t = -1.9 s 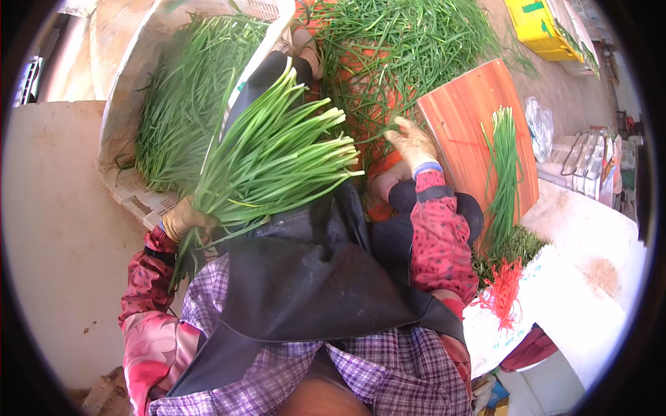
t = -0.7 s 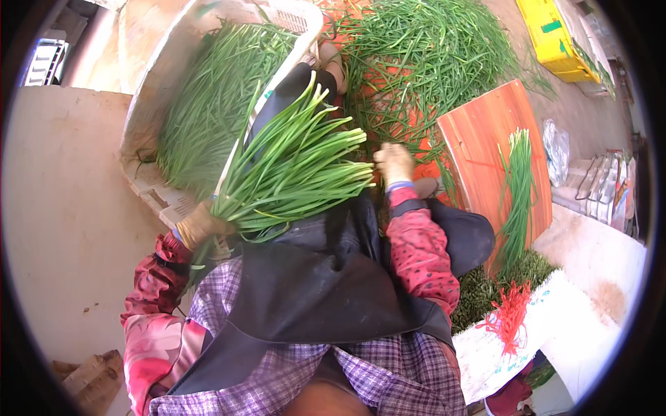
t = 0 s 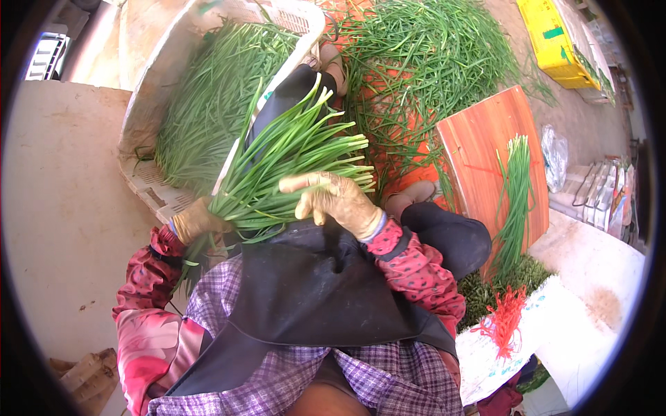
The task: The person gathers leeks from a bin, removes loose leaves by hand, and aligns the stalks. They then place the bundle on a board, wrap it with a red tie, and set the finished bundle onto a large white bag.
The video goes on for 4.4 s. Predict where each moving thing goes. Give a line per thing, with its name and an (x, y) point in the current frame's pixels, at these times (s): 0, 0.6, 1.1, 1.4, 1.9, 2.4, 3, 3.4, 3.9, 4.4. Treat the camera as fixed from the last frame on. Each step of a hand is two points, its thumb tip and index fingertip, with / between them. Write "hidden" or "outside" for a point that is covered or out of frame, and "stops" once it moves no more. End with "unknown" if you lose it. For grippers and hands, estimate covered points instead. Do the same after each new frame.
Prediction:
bunch of green leeks: (281, 172) (288, 176) (307, 150) (360, 125) (310, 182) (337, 193) (342, 203) (343, 210) (342, 209) (340, 203)
left hand: (230, 229)/(235, 214) (228, 228)/(232, 216) (253, 167)/(262, 147) (301, 129)/(330, 102) (227, 221)/(249, 201) (320, 195)/(338, 172) (329, 209)/(335, 202) (333, 211)/(337, 205) (330, 209)/(332, 208) (324, 197)/(331, 200)
right hand: (309, 189)/(293, 175) (320, 101)/(318, 107) (399, 174)/(397, 164) (341, 153)/(335, 143) (385, 171)/(370, 164) (352, 157)/(326, 152) (370, 154)/(376, 149) (350, 161)/(352, 138) (390, 121)/(392, 117) (358, 151)/(364, 141)

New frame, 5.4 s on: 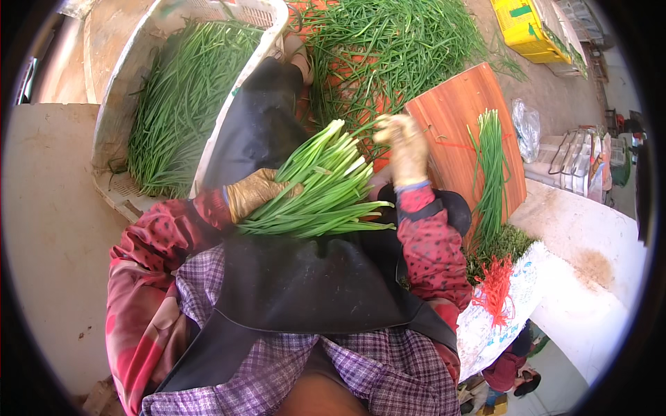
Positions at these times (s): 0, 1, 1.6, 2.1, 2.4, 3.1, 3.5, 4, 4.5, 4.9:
bunch of green leeks: (315, 190) (318, 195) (306, 187) (297, 181) (287, 190) (297, 177) (292, 176) (292, 176) (306, 179) (313, 201)
single long leek leaf: hidden hidden (391, 111) (458, 113) stops
left hand: (298, 185)/(303, 188) (302, 199)/(307, 193) (291, 188)/(301, 182) (285, 190)/(295, 169) (280, 175)/(292, 169) (276, 173)/(292, 168) (273, 180)/(294, 171) (273, 173)/(294, 171) (299, 197)/(307, 182) (307, 208)/(306, 192)
right hand: (393, 120)/(387, 116) (340, 149)/(342, 139) (445, 87)/(444, 80) (353, 113)/(355, 108) (300, 158)/(308, 155) (372, 164)/(369, 148) (374, 133)/(373, 104) (322, 186)/(325, 177) (368, 165)/(372, 161) (302, 166)/(308, 159)

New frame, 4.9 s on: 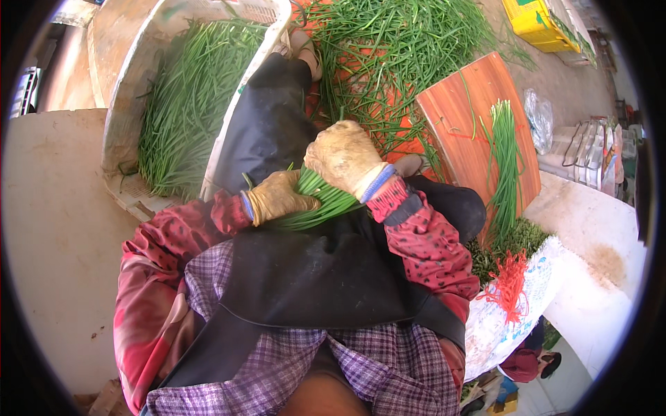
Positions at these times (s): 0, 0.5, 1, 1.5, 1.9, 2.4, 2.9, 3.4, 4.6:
bunch of green leeks: (323, 196) (320, 177) (309, 166) (317, 175) (314, 183) (364, 155) (421, 76) (406, 53) (389, 68)
left hand: (316, 203)/(316, 187) (304, 189)/(313, 176) (292, 174)/(303, 163) (305, 186)/(314, 177) (328, 135)/(338, 145) (326, 171)/(337, 168) (368, 61)/outside (367, 55)/(410, 97) (310, 130)/(313, 100)
right hand: (310, 160)/(316, 153) (392, 169)/(389, 173) (398, 119)/(366, 97) (351, 121)/(354, 93) (348, 122)/(346, 113) (436, 49)/(426, 55) (450, 2)/outside (410, 11)/outside (366, 118)/(350, 112)

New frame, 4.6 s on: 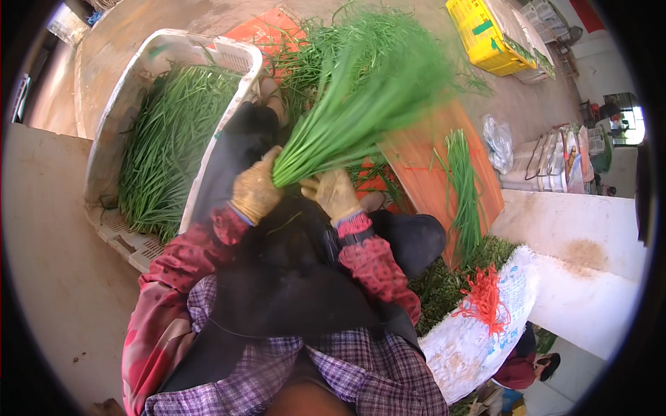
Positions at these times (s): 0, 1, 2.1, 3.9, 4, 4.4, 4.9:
bunch of green leeks: (349, 114) (268, 167) (264, 156) (255, 159) (254, 159) (256, 151) (252, 147)
left hand: (279, 173)/(283, 146) (205, 191)/(221, 159) (205, 187)/(217, 153) (206, 190)/(209, 156) (206, 189)/(210, 155) (209, 187)/(215, 153) (211, 188)/(216, 154)
right hand: (329, 160)/(316, 156) (321, 174)/(318, 153) (321, 183)/(320, 170) (235, 271)/(236, 270) (260, 262)/(260, 258) (248, 191)/(249, 171) (238, 180)/(243, 174)

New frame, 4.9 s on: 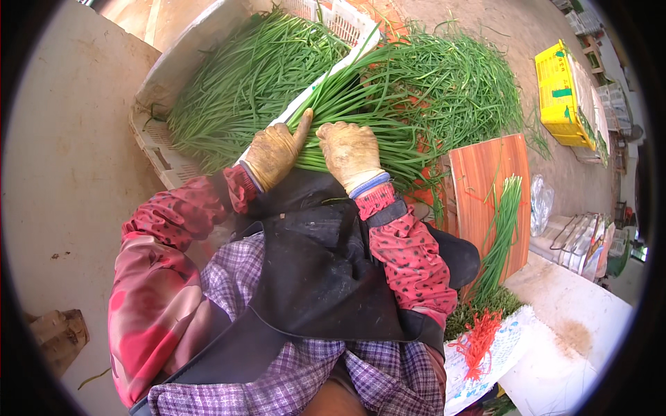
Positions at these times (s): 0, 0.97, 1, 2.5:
bunch of green leeks: (349, 116) (363, 161) (369, 171) (408, 233)
left hand: (287, 139)/(310, 107) (290, 149)/(320, 120) (296, 156)/(330, 127) (362, 136)/(390, 104)
right hand: (322, 142)/(328, 138) (370, 163)/(361, 162) (376, 160)/(367, 157) (407, 265)/(385, 238)

